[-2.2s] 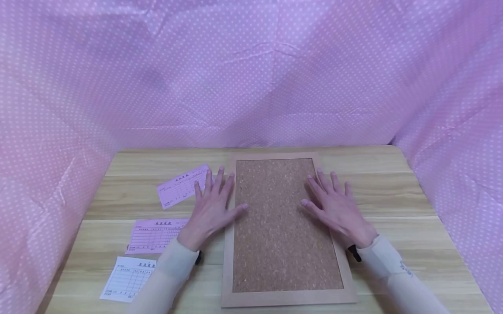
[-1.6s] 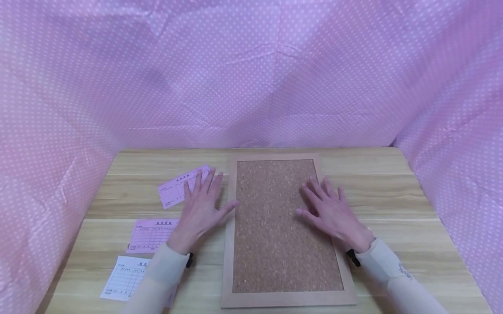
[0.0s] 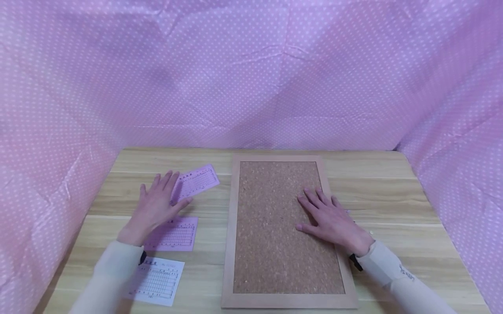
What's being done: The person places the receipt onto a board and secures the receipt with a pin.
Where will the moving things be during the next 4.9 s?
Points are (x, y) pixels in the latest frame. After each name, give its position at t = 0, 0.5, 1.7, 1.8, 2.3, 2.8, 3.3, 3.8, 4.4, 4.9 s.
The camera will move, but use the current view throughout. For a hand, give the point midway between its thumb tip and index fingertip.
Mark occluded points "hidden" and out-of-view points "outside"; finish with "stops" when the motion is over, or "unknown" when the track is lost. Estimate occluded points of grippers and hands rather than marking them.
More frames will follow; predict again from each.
pink paper receipt: (191, 185) (191, 185) (191, 186) (191, 187) (193, 186) (196, 181) (199, 181) (203, 182) (207, 177) (219, 179)
left hand: (180, 186) (169, 185) (171, 197) (170, 196) (170, 189) (171, 183) (176, 179) (183, 179) (194, 180) (203, 177)

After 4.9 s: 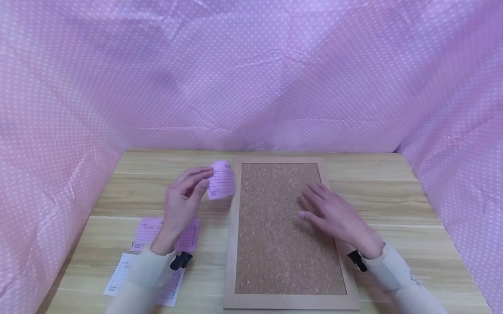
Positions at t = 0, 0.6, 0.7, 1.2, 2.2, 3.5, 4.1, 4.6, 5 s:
pink paper receipt: (222, 180) (250, 174) (255, 175) (262, 177) (270, 178) (276, 164) (277, 161) (278, 162) (278, 166)
left hand: (206, 178) (223, 177) (225, 177) (232, 178) (236, 171) (247, 160) (249, 157) (251, 159) (252, 163)
right hand: (302, 203) (293, 184) (293, 179) (297, 165) (300, 165) (301, 159) (301, 154) (302, 156) (300, 162)

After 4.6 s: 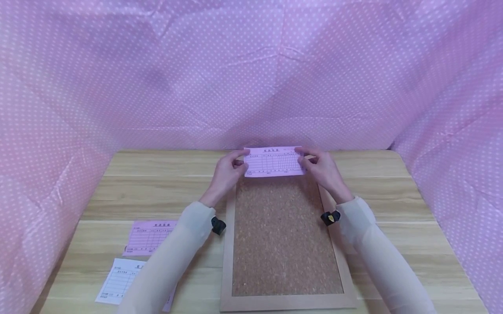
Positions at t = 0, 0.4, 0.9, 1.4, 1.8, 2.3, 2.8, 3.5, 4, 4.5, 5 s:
pink paper receipt: (273, 161) (273, 166) (273, 170) (274, 173) (275, 173) (274, 176) stops
left hand: (245, 159) (247, 163) (248, 166) (250, 169) (252, 170) (251, 173) (251, 176) stops
right hand: (297, 155) (296, 161) (294, 166) (293, 169) (294, 170) (294, 173) (295, 175) (295, 176) (299, 172) (309, 168) (322, 172)

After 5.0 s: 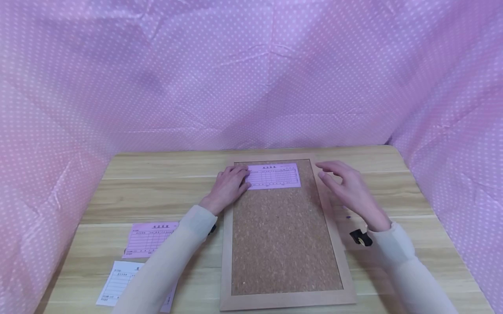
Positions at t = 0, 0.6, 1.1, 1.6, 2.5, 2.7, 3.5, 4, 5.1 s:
small pale push pin: hidden (345, 208) (345, 208) (345, 208) (345, 208) (343, 207) (343, 207) (342, 198) (319, 180)
right hand: (318, 169) (339, 177) (349, 190) (348, 194) (345, 207) (344, 208) (345, 208) (347, 199) (321, 177)

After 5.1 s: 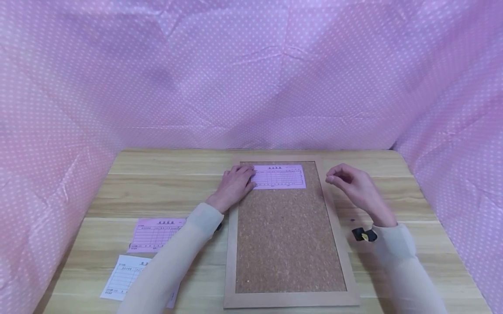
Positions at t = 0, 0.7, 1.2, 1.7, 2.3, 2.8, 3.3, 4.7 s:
small pale push pin: (326, 181) (307, 168) (298, 163) (290, 162) (283, 162) (279, 164) stops
right hand: (328, 178) (309, 165) (300, 161) (292, 160) (284, 161) (279, 162) (278, 164) (276, 166)

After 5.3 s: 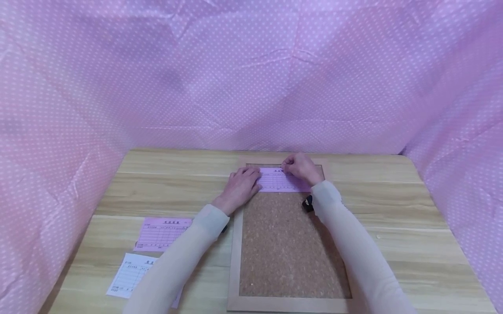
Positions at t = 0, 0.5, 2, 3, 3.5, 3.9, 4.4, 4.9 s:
left hand: (260, 181) (259, 181) (259, 181) (258, 180) (260, 181) (256, 185) (242, 197) (222, 214)
right hand: (282, 169) (282, 169) (283, 169) (287, 166) (299, 166) (303, 180) (312, 201) (319, 220)

